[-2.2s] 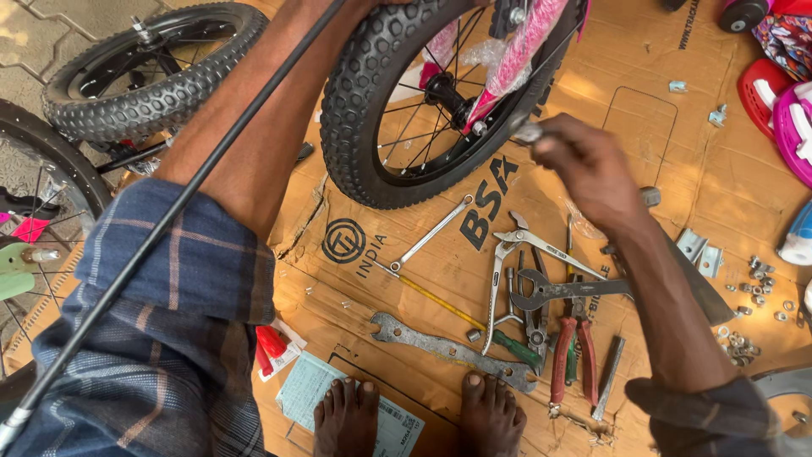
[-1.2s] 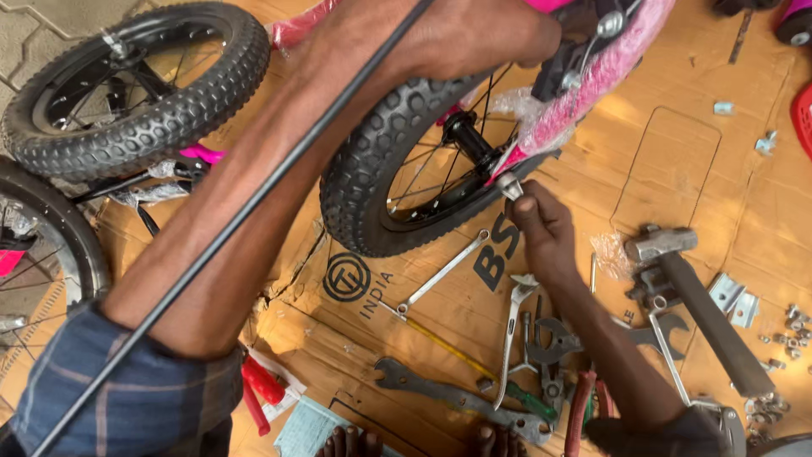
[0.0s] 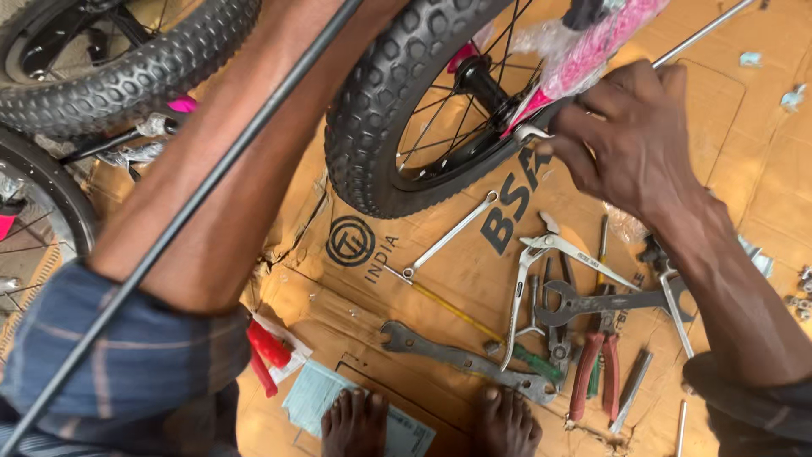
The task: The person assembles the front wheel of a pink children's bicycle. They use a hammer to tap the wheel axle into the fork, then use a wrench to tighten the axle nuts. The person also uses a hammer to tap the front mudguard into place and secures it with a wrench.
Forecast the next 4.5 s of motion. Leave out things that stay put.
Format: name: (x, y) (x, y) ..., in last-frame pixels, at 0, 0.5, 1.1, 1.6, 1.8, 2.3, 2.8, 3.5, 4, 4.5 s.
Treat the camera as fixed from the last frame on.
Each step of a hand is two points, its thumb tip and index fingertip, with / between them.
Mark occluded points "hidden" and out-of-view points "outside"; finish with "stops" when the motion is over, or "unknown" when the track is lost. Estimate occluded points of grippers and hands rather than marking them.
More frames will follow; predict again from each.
long offset ring wrench: (641, 70) (562, 138) (645, 78) (632, 96) (572, 148) (670, 120) (690, 89) (610, 122) (603, 126) (620, 147)
left hand: (382, 406)/(378, 388) (381, 390)/(375, 378) (380, 406)/(373, 388) (382, 407)/(374, 391) (383, 399)/(375, 384) (383, 403)/(376, 385) (383, 401)/(377, 384) (380, 419)/(376, 399) (378, 381)/(361, 383) (382, 404)/(375, 389)
right hand: (550, 140)/(558, 127) (529, 136)/(529, 151) (578, 136)/(552, 140) (585, 127)/(608, 122) (551, 163)/(564, 165) (571, 169)/(557, 157) (584, 140)/(543, 140) (588, 108)/(627, 74) (558, 131)/(595, 132) (556, 181)/(544, 174)

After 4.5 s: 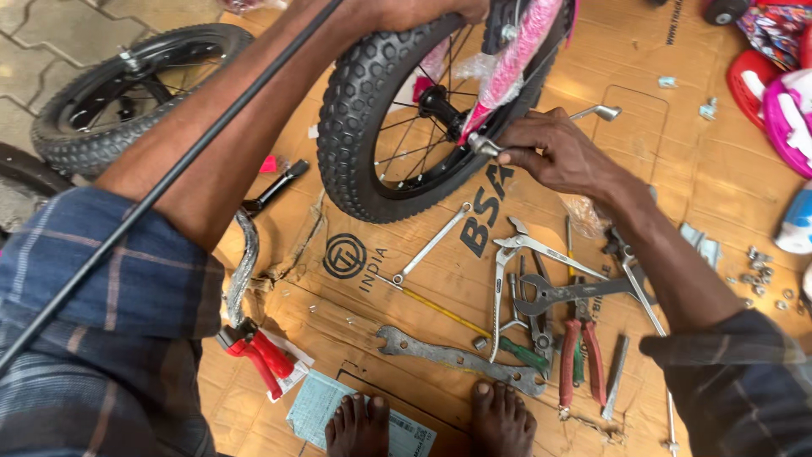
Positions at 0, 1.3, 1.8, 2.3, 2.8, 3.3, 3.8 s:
pink children's bicycle with front wheel: (447, 104) (442, 108) (438, 128) (435, 115) (438, 104) (537, 104) (545, 95)
long offset ring wrench: (546, 131) (522, 94) (508, 105) (556, 87) (566, 105) (654, 46) (595, 178)
left hand: (381, 401)/(374, 388) (381, 408)/(374, 396) (381, 420)/(372, 407) (385, 405)/(370, 390) (434, 37)/(433, 52) (648, 82)/(533, 57) outside
right hand: (501, 163)/(494, 160) (502, 130)/(496, 124) (501, 114)/(542, 113) (518, 150)/(534, 127) (517, 65)/(519, 60) (617, 52)/(604, 63) (526, 191)/(629, 101)

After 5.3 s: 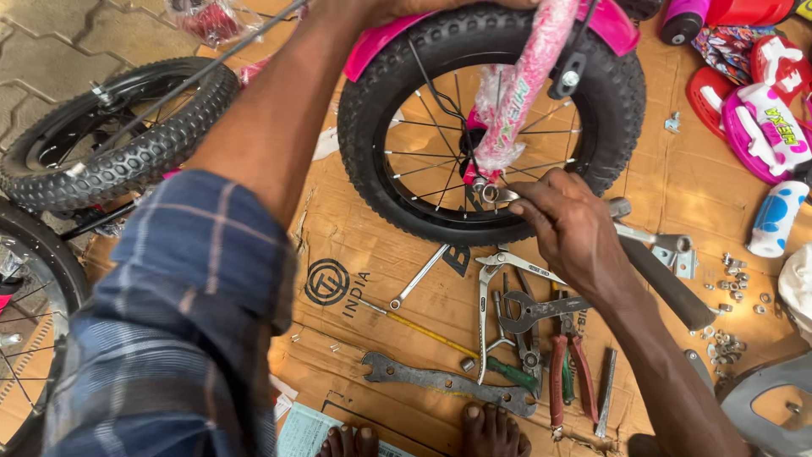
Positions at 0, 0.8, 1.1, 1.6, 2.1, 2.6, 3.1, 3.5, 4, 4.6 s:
pink children's bicycle with front wheel: (497, 117) (489, 108) (486, 104) (487, 107) (478, 121) (472, 116) (476, 116) (480, 117) (482, 102) (482, 104)
long offset ring wrench: (586, 218) (586, 158) (551, 181) (479, 213) (577, 169) (551, 182) (556, 191) (543, 203) (487, 305) (523, 250)
right hand: (517, 209)/(509, 188) (497, 201)/(520, 202) (479, 200)/(505, 216) (476, 205)/(478, 220) (505, 202)/(506, 201) (494, 206)/(499, 201) (469, 202)/(511, 212) (461, 209)/(502, 225) (467, 311)/(488, 304) (560, 160)/(620, 124)

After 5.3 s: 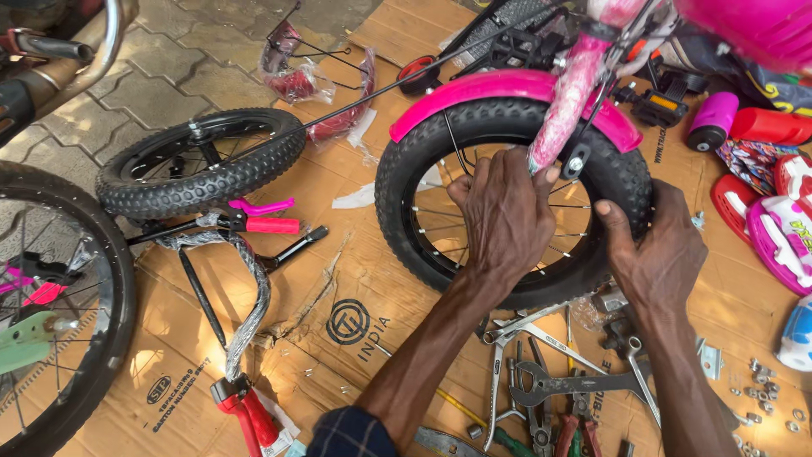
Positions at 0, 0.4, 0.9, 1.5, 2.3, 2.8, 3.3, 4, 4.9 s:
pink children's bicycle with front wheel: (527, 178) (546, 169) (535, 169) (486, 186) (459, 187) (507, 190) (509, 193) (503, 189) (524, 195)
small silver ring wrench: (437, 331) (437, 331) (437, 331) (437, 331) (438, 332) (506, 344) (568, 260) (520, 246) (651, 172)
left hand: (554, 165)/(532, 165) (580, 161)/(555, 160) (569, 158)/(542, 165) (502, 166)/(483, 164) (481, 155)/(475, 125) (551, 183)/(544, 163) (529, 128)/(555, 168) (531, 124)/(559, 166) (558, 147)/(569, 166)
right hand: (601, 206)/(648, 193) (575, 317)/(571, 323) (547, 341)/(544, 338) (610, 243)/(601, 222) (475, 340)/(465, 322) (511, 368)/(502, 351) (573, 235)/(552, 244) (534, 216)/(506, 224) (652, 177)/(646, 166)

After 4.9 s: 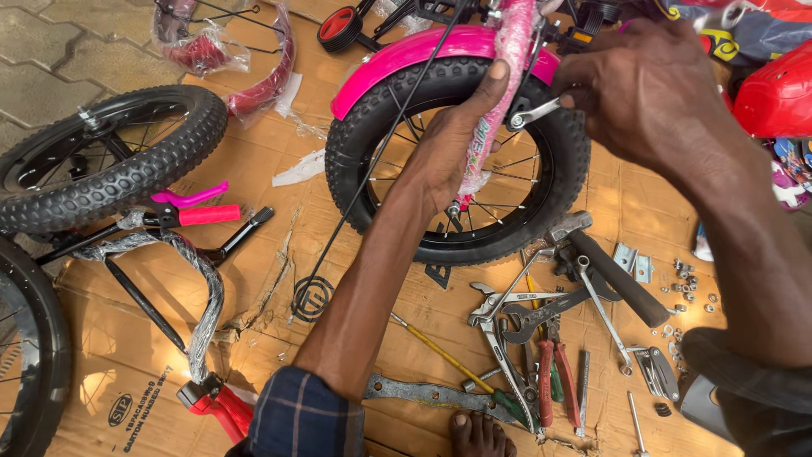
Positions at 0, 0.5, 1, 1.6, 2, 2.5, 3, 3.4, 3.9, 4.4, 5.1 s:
small silver ring wrench: (577, 98) (558, 165) (570, 170) (524, 192) (601, 164) (602, 143) (557, 174) (521, 172) (613, 157) (615, 122) (574, 150)
left hand: (492, 82)/(505, 104) (494, 130)/(484, 116) (485, 93)/(506, 118) (484, 94)/(506, 112) (490, 91)/(512, 112) (493, 93)/(515, 113) (493, 88)/(506, 114) (491, 89)/(506, 110) (493, 91)/(513, 117) (491, 88)/(517, 115) (486, 91)/(500, 109)
right hand: (579, 102)/(572, 92) (535, 158)/(525, 144) (531, 160)/(522, 151) (494, 177)/(482, 178) (532, 143)/(532, 147) (527, 133)/(531, 137) (511, 134)/(510, 153) (504, 137)/(488, 154) (520, 134)/(525, 147) (531, 123)/(534, 132) (513, 127)/(515, 141)

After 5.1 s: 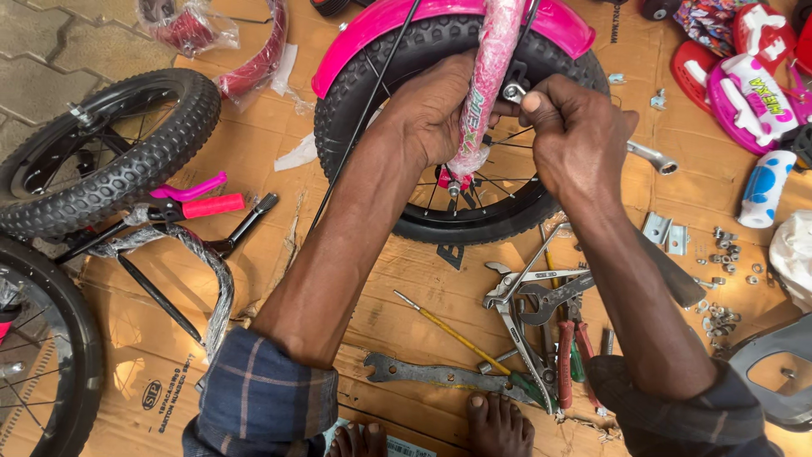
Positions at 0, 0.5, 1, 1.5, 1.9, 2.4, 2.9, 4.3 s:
pink children's bicycle with front wheel: (467, 114) (473, 111) (503, 147) (399, 157) (410, 131) (408, 114) (394, 112) (395, 113)
small silver ring wrench: (590, 129) (607, 63) (620, 242) (513, 218) (516, 150) (481, 109) (495, 172) (489, 104)
left hand: (492, 51)/(510, 72) (477, 59)/(509, 84) (426, 81)/(435, 50) (332, 57)/(354, 75) (399, 131)/(332, 112) (349, 113)/(332, 88) (407, 87)/(428, 87) (394, 82)/(422, 77)
right hand: (524, 93)/(527, 110) (579, 96)/(581, 92) (580, 223)/(564, 255) (462, 173)/(470, 164) (471, 97)/(480, 104) (408, 95)/(442, 55) (462, 135)/(493, 121) (462, 87)/(477, 97)

